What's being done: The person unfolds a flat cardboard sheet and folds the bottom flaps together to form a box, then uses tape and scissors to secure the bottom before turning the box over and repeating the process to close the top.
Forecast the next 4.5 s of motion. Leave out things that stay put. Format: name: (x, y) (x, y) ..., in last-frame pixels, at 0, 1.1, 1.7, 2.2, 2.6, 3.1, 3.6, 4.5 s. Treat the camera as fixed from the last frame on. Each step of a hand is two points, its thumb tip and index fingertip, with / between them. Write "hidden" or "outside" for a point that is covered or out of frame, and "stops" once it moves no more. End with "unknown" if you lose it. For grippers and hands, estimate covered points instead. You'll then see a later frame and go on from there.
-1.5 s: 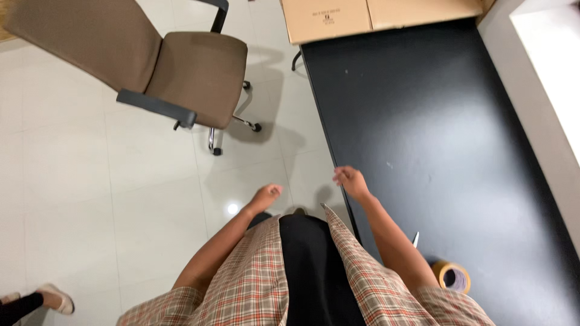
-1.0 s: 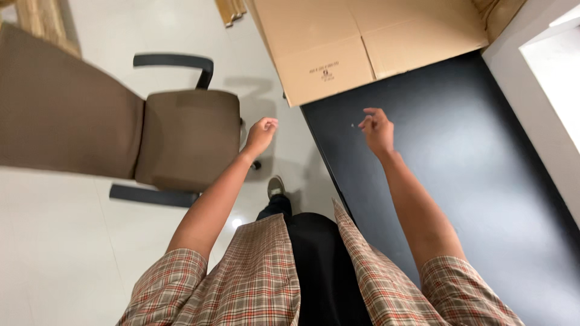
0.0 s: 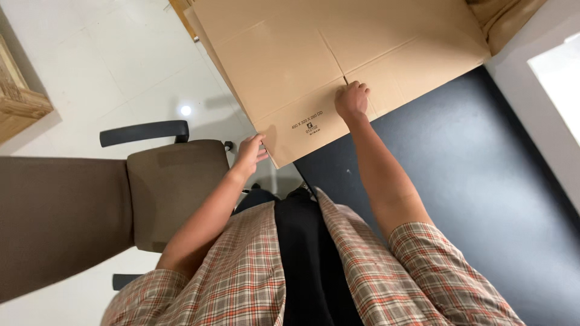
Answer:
brown cardboard box: (331, 59) (312, 63) (317, 55) (313, 66) (298, 74) (289, 97) (329, 30) (351, 47)
left hand: (265, 133)/(256, 138) (280, 127)/(258, 130) (268, 130)/(252, 132) (262, 119)/(240, 113) (206, 128)/(198, 119) (141, 120)/(139, 90) (227, 35)/outside (322, 42)/(318, 9)
right hand: (340, 93)/(351, 90) (335, 120)/(344, 111) (355, 109)/(357, 112) (383, 118)/(376, 107) (401, 101)/(395, 91) (416, 73)/(427, 74) (444, 0)/outside outside

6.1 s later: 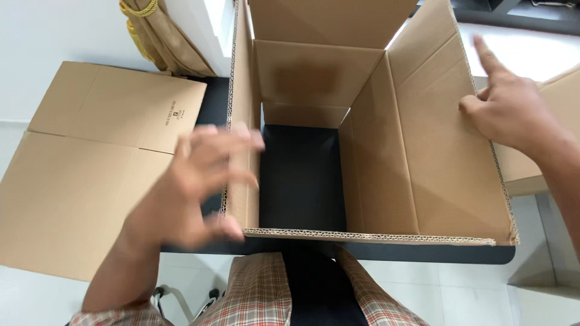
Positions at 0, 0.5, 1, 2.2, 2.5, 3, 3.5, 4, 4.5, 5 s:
brown cardboard box: (353, 127) (311, 129) (285, 119) (302, 133) (309, 127) (309, 123) (307, 135) (312, 130) (307, 126) (304, 116)
left hand: (235, 223)/(251, 181) (171, 179)/(168, 174) (240, 179)/(226, 154) (229, 183)/(230, 175) (190, 147)/(155, 127) (252, 181)/(269, 169) (302, 237)/(301, 191) (320, 230)/(300, 195) (280, 183)/(284, 148) (231, 166)/(247, 147)
right hand: (470, 103)/(476, 50) (466, 85)/(445, 104) (376, 7)/(415, 7) (391, 82)/(376, 81) (386, 83)/(373, 83) (348, 30)/(348, 31) (332, 62)/(349, 38) (319, 58)/(332, 46) (368, 55)/(390, 56) (405, 72)/(404, 76)

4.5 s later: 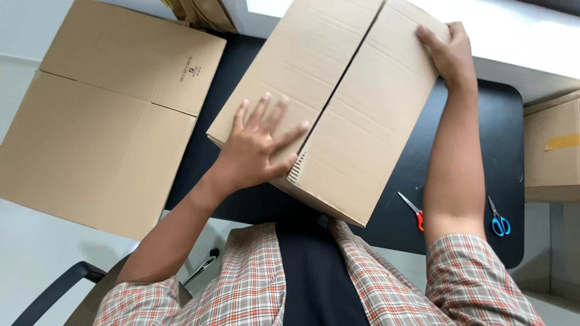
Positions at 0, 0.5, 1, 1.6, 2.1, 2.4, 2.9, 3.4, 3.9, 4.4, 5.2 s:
brown cardboard box: (333, 101) (332, 90) (334, 87) (337, 83) (338, 80) (341, 74) (340, 69) (354, 65) (311, 89) (324, 87) (309, 114)
left hand: (298, 159)/(308, 123) (250, 135)/(268, 115) (263, 133)/(262, 107) (223, 102)/(224, 86) (306, 18)/outside (300, 18)/outside (223, 11)/outside (238, 98)/(226, 58) (209, 85)/(219, 78) (214, 60)/(210, 34) (263, 122)/(274, 108)
right hand: (415, 28)/(438, 33) (452, 54)/(448, 58) (470, 79)/(452, 56) (435, 107)/(435, 72) (390, 120)/(390, 86) (462, 72)/(471, 51) (494, 55)/(484, 41) (441, 14)/(434, 26) (433, 51)/(431, 44) (447, 90)/(450, 81) (393, 149)/(384, 141)

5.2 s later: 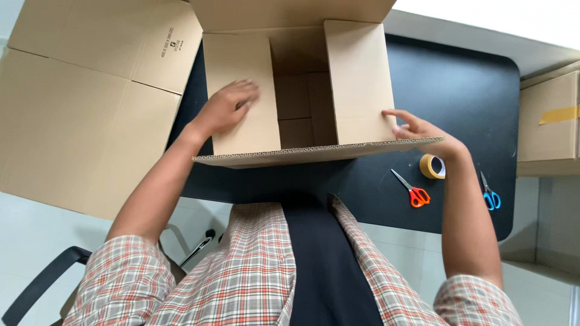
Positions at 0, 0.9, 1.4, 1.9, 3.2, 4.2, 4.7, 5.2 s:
brown cardboard box: (302, 91) (298, 78) (303, 80) (298, 77) (344, 69) (328, 92) (321, 98) (318, 101)
roll of brown packing tape: (432, 167) (432, 167) (432, 167) (432, 167) (432, 167) (439, 141) (433, 93) (290, 87)
left hand: (253, 101)/(263, 84) (213, 131)/(203, 119) (232, 125)/(228, 87) (239, 82)/(237, 66) (304, 152)/(323, 92) (255, 94)/(225, 64) (251, 102)/(234, 76) (253, 91)/(253, 78)
right hand: (393, 128)/(383, 119) outside/(420, 8) (354, 51)/(371, 20) (365, 56)/(411, 34) (323, 58)/(355, 13) (440, 143)/(429, 155) (423, 105)/(443, 101) (310, 95)/(316, 84)

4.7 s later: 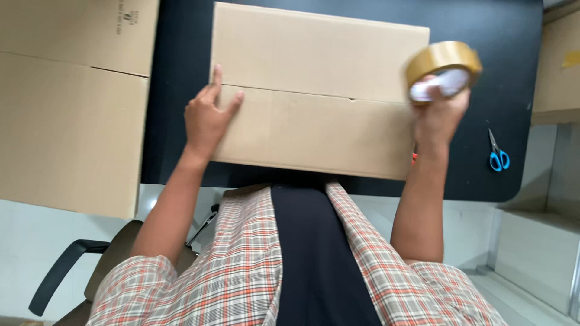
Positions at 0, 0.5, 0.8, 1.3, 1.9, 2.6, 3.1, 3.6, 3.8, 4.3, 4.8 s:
brown cardboard box: (317, 93) (334, 90) (352, 91) stops
roll of brown packing tape: (442, 72) (280, 81) (278, 83) (275, 84) (282, 80) (281, 79) (281, 81) (285, 84) (285, 85) (284, 88) (279, 87)
left hand: (240, 95)/(219, 66) (242, 83)/(241, 67) (260, 54)/(275, 45) (276, 58)/(278, 58) (257, 47)/(266, 45) (275, 62)/(284, 58) (253, 82)/(266, 75) (265, 91)/(277, 88) (267, 89)/(275, 93) (273, 89)/(272, 96) (269, 83)/(271, 90)
right hand: (430, 84)/(451, 79) (305, 83)/(311, 70) (308, 86)/(312, 73) (310, 80)/(309, 73) (314, 84)/(319, 62) (321, 79)/(317, 64) (322, 82)/(316, 63) (320, 78)/(319, 68) (318, 79)/(318, 69) (317, 80)/(315, 73) (312, 75)/(308, 70)

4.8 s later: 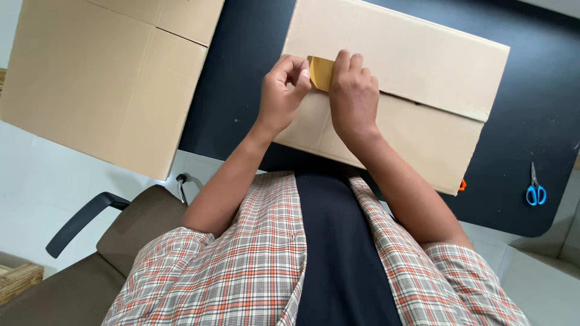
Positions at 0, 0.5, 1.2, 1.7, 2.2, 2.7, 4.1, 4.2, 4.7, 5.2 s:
roll of brown packing tape: (324, 74) (326, 73) (325, 63) (326, 68) (331, 60) (371, 68) (372, 82) (371, 80) (364, 79) (365, 80)
left hand: (308, 72)/(308, 80) (319, 67)/(299, 64) (310, 46)/(297, 16) (307, 47)/(304, 57) (310, 34)/(301, 38) (279, 20)/(274, 27) (259, 52)/(241, 22) (258, 48)/(241, 21) (254, 48)/(238, 27) (252, 46)/(235, 23)
right hand: (349, 70)/(347, 64) (348, 72)/(348, 63) (346, 78)/(344, 39) (350, 80)/(345, 38) (354, 73)/(346, 26) (392, 80)/(392, 34) (391, 90)/(388, 66) (393, 89)/(389, 68) (397, 85)/(387, 74) (397, 83)/(388, 71)

